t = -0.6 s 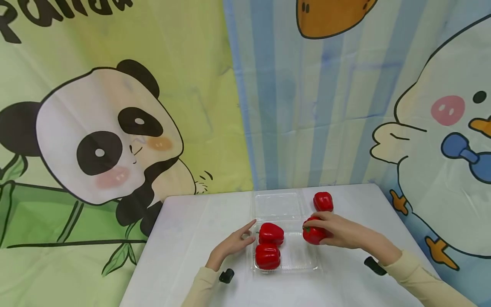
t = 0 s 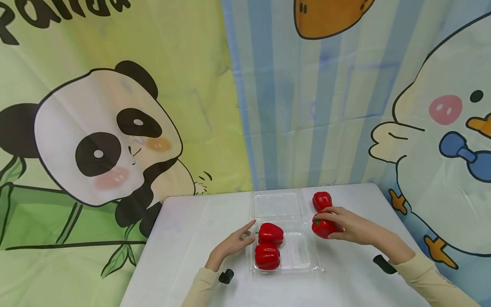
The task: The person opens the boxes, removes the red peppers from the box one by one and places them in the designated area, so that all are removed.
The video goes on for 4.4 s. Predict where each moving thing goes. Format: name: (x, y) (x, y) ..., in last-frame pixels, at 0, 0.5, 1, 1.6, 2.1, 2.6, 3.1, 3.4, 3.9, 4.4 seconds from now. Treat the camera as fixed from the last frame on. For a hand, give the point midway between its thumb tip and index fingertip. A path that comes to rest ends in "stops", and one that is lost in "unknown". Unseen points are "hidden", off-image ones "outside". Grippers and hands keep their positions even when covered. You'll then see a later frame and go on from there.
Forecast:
red bell pepper: (325, 226) (333, 221) (342, 215) (347, 215) (349, 216) (347, 213) (346, 210) (345, 208) (344, 205) (343, 203)
right hand: (322, 233) (330, 227) (338, 220) (342, 217) (345, 216) (343, 210) (343, 206) (342, 204) (342, 202) (341, 199)

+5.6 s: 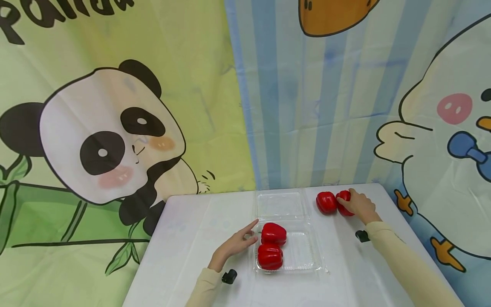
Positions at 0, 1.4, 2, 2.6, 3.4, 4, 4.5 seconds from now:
right hand: (346, 199) (348, 198) (344, 197) (338, 199) (328, 202) (319, 208) (311, 212)

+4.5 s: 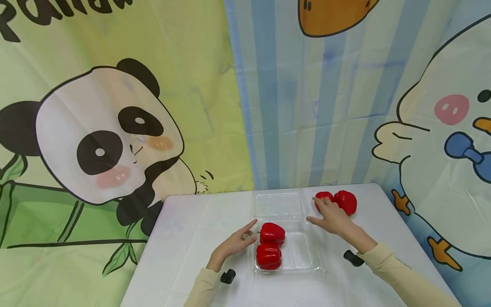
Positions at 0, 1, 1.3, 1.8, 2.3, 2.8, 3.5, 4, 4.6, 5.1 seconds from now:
right hand: (310, 212) (296, 221) (292, 223) (286, 227) (280, 231) (274, 236) (267, 242) stops

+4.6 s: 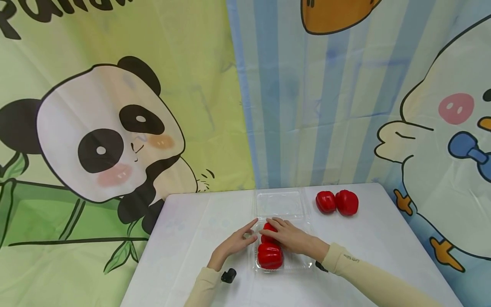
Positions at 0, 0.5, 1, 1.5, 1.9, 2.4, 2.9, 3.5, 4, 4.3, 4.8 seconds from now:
red bell pepper: (273, 234) (273, 234) (273, 234) (273, 233) (273, 231) (274, 229) (277, 226) (279, 223) (282, 221) (284, 220) (288, 218)
right hand: (269, 243) (270, 241) (269, 240) (270, 239) (269, 238) (270, 235) (273, 232) (274, 230) unknown

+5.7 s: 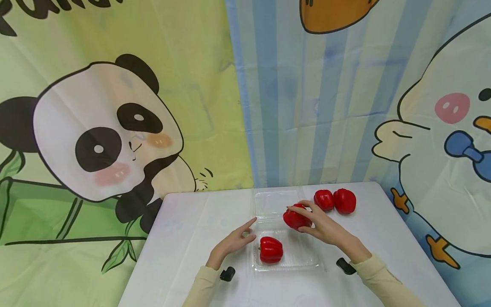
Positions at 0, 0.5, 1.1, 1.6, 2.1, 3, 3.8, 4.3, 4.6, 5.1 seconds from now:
red bell pepper: (297, 217) (305, 217) (312, 215) (323, 210) (329, 217) (332, 222) stops
right hand: (294, 222) (302, 221) (308, 218) (319, 213) (325, 218) stops

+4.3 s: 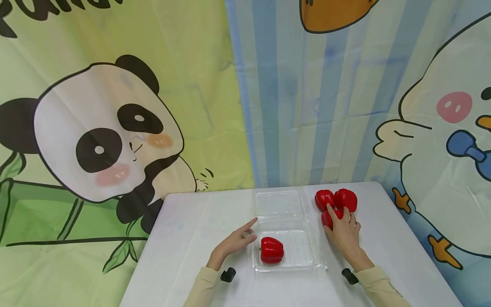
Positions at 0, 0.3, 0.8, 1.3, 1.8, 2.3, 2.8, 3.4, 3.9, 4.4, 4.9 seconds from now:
right hand: (327, 219) (327, 219) (327, 220) (322, 220) (313, 219) (306, 222) (297, 227) (286, 237) (278, 244) (270, 251) (265, 256)

